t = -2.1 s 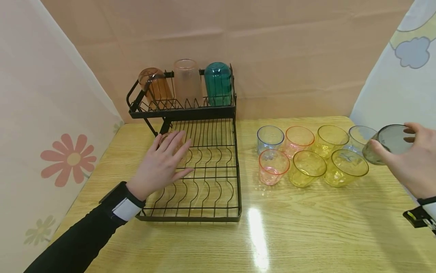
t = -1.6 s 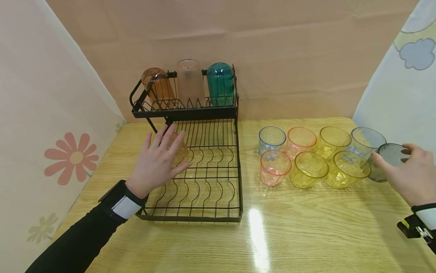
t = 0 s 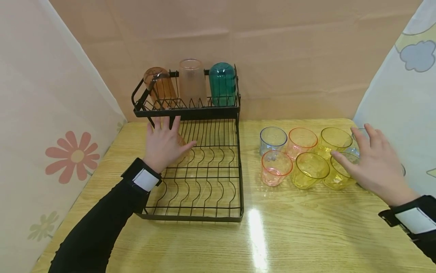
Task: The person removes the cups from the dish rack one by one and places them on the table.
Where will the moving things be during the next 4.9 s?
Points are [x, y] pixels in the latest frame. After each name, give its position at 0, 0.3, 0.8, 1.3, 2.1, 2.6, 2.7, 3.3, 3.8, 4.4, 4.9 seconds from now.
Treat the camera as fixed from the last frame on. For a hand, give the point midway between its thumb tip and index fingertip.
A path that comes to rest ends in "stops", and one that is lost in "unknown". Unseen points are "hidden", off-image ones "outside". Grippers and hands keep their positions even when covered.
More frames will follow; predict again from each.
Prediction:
clear pink cup: [179, 150] [179, 150] [179, 150] [179, 150] [176, 149] [174, 146] [175, 146] [187, 150] [205, 153] [213, 156] [217, 154]
left hand: [189, 129] [192, 129] [189, 128] [187, 133] [184, 136] [180, 136] [181, 136] [188, 140] [199, 142] [210, 146] [214, 146]
right hand: [353, 141] [328, 146] [290, 154] unknown

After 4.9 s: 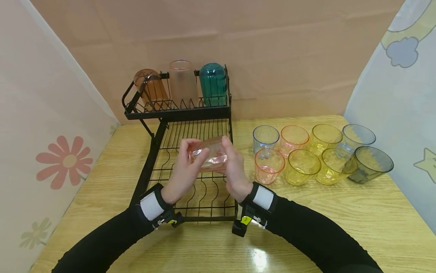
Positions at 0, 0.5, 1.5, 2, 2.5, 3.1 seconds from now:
clear pink cup: [208, 155] [220, 159] [266, 189] [269, 194] stops
left hand: [206, 147] [206, 168] [207, 179] [213, 169] [228, 159] [242, 146]
right hand: [222, 142] [232, 145] [262, 187] [264, 195] [265, 196] [274, 191]

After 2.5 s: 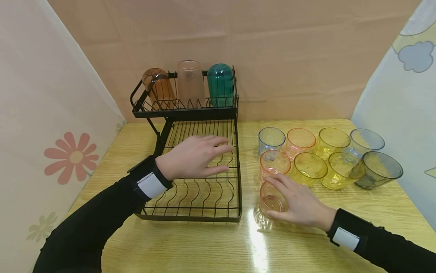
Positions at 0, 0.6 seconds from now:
left hand: [234, 159] [249, 147]
right hand: [270, 198] [280, 194]

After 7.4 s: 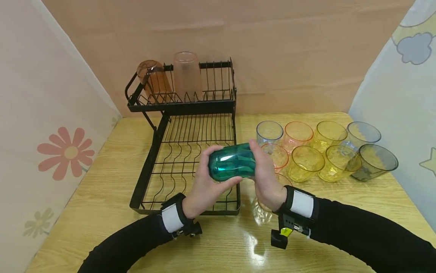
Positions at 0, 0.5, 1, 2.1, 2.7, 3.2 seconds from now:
teal cup: [233, 162] [270, 159] [321, 167] [311, 193] stops
left hand: [235, 164] [226, 169] [211, 163] [206, 145] [213, 118] [218, 87]
right hand: [250, 146] [289, 140] [328, 157] [305, 190] [307, 184] [306, 170]

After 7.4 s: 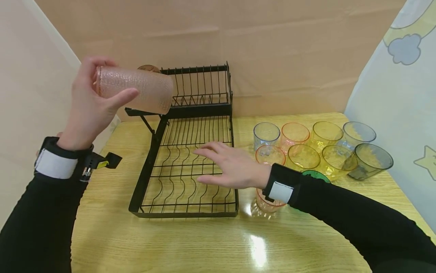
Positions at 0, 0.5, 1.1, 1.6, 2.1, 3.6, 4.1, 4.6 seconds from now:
tall frosted pink cup: [135, 89] [146, 130] [173, 153] [200, 166] [207, 167] [361, 161] [355, 184] [348, 186]
left hand: [127, 76] [137, 122] [162, 148] [193, 164] [202, 166] [185, 163] [176, 149] [168, 134]
right hand: [197, 165] [198, 161] [215, 154] [222, 149] [230, 151] [365, 148] [359, 174] [349, 179]

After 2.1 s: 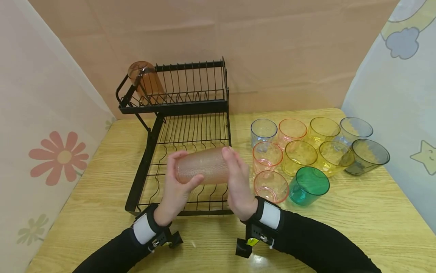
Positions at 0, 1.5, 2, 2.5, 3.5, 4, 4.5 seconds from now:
tall frosted pink cup: [202, 167] [359, 158] [353, 181] [346, 183] [345, 189] stops
left hand: [199, 165] [181, 162] [171, 148] [163, 133] [167, 94] [165, 70] unknown
right hand: [227, 149] [363, 144] [356, 171] [346, 175] [314, 156] [264, 160] [230, 169]

